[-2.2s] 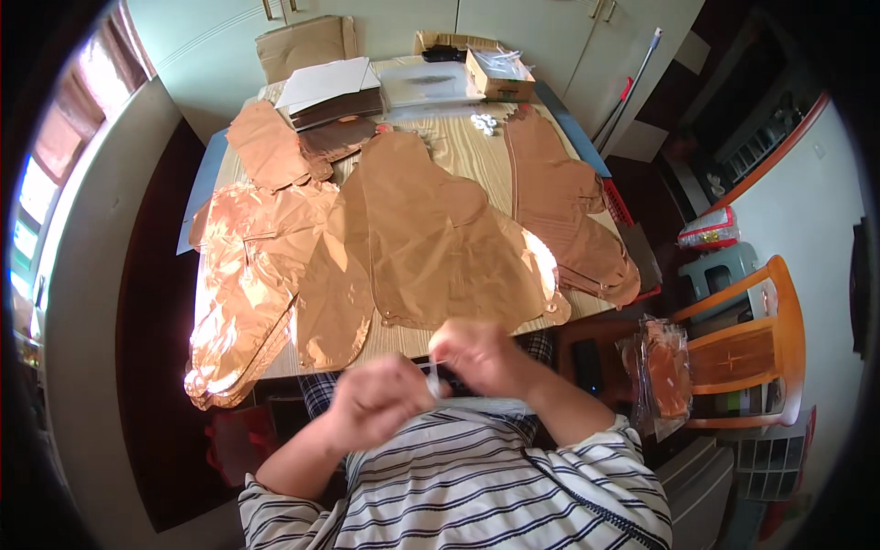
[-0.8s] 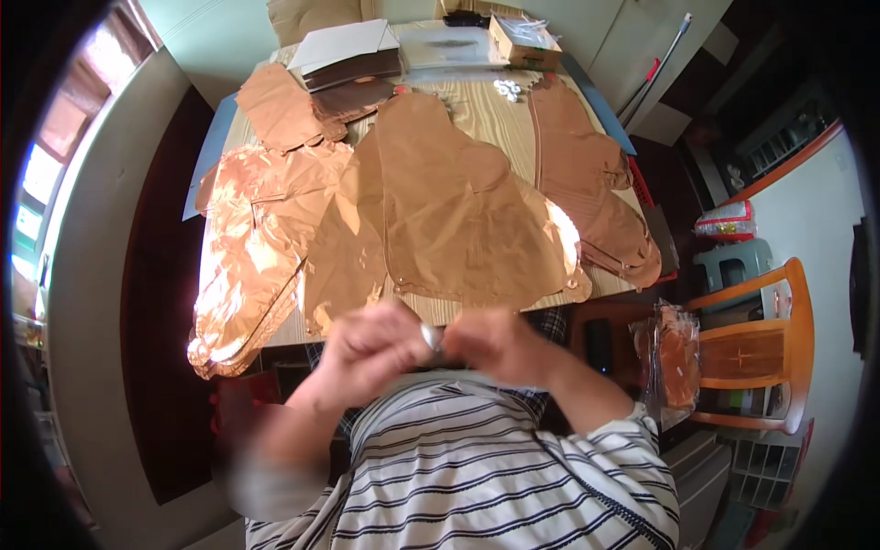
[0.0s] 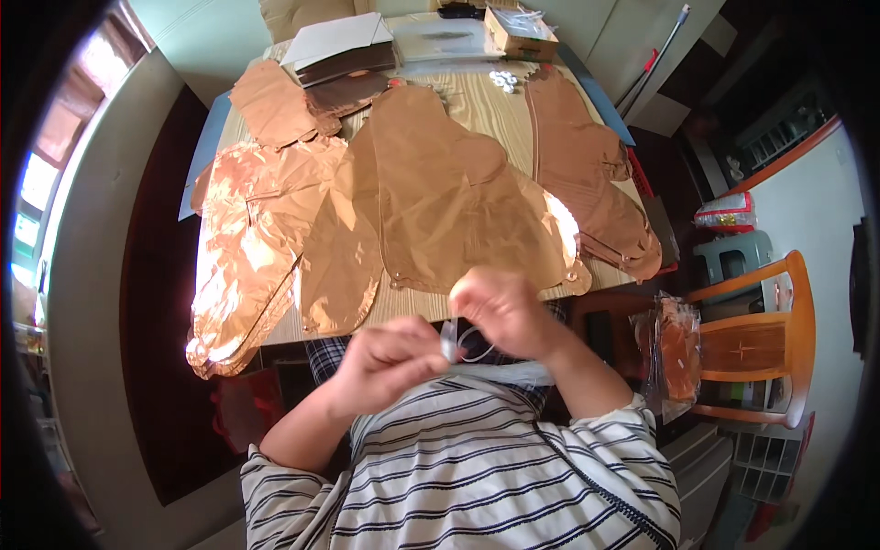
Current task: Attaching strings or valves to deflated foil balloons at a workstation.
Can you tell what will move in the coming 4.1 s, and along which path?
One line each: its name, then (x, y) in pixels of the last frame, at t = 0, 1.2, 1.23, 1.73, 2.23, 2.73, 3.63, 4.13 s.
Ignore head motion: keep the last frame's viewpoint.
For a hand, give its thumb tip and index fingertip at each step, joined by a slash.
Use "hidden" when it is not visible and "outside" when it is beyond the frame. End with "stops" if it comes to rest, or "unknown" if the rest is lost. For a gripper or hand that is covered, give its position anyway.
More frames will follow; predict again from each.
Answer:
white ribbon coil: (450, 348) (443, 337) (434, 327) (420, 306) (431, 327) (459, 348) (498, 143) (517, 96)
left hand: (443, 364)/(454, 356) (434, 345)/(453, 339) (425, 337)/(445, 330) (412, 317)/(429, 304) (438, 337)/(433, 340) (451, 349)/(457, 358) (437, 226)/(445, 223) (403, 268)/(415, 255)
right hand: (456, 314)/(464, 317) (442, 312)/(447, 314) (439, 323)/(444, 325) (428, 330)/(440, 328) (465, 315)/(483, 314) (470, 354)/(467, 340) (501, 139)/(506, 137) (519, 93)/(520, 91)

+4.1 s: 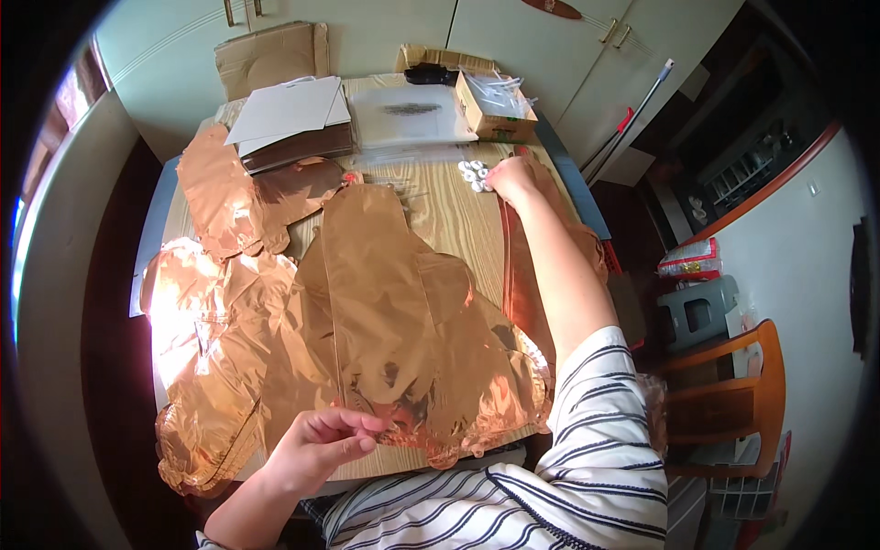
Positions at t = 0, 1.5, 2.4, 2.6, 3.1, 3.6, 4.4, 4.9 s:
white ribbon coil: hidden hidden (380, 530) (386, 530) (349, 502) (393, 524) (417, 535) (429, 543)
left hand: (367, 441)/(378, 425) (375, 461)/(373, 458) (365, 538)/(370, 536) (362, 538)/(370, 539) (363, 525)/(370, 525) (392, 535)/(403, 538) (396, 541)/(411, 540) (409, 541)/(414, 540)
right hand: (489, 179)/(490, 177) (406, 472)/(407, 466) (394, 535)/(388, 540) (395, 531)/(398, 529) (408, 547)/(411, 546) (409, 528)/(413, 525) (417, 519)/(424, 514) (420, 517)/(429, 515)

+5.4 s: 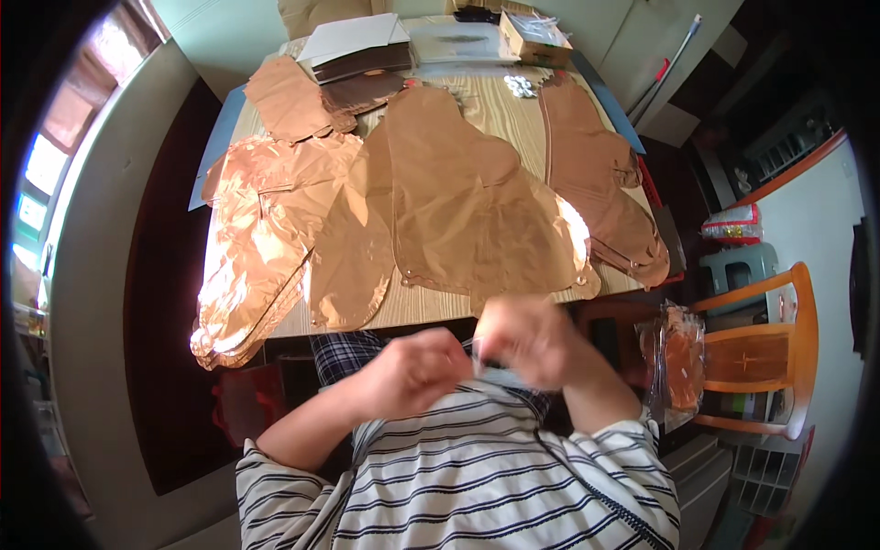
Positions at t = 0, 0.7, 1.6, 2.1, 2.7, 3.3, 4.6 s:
white ribbon coil: (477, 364) (446, 329) (451, 327) (452, 342) (449, 338) (455, 342) (439, 321)
left hand: (446, 372)/(461, 365) (445, 361)/(456, 354) (440, 345)/(452, 339) (448, 357)/(460, 354) (446, 351)/(461, 342) (445, 350)/(458, 346) (434, 329)/(444, 325)
right hand: (472, 341)/(477, 346) (459, 349)/(464, 352) (457, 376)/(463, 374) (452, 351)/(463, 351) (452, 336)/(456, 336) (451, 331)/(460, 333) (480, 330)/(485, 306)

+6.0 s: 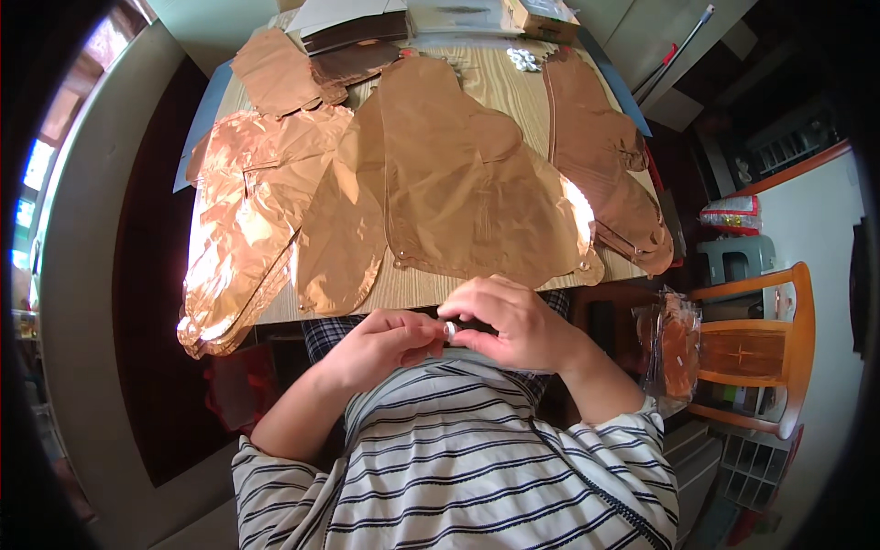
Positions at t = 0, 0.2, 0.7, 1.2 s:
white ribbon coil: (450, 331) (450, 357) (495, 207) (528, 80)
left hand: (427, 324)/(446, 332) (436, 342)/(448, 354) (446, 237)/(461, 230) (414, 257)/(430, 253)
right hand: (457, 336)/(457, 319) (462, 362)/(461, 348) (505, 204)/(510, 203) (532, 76)/(538, 84)

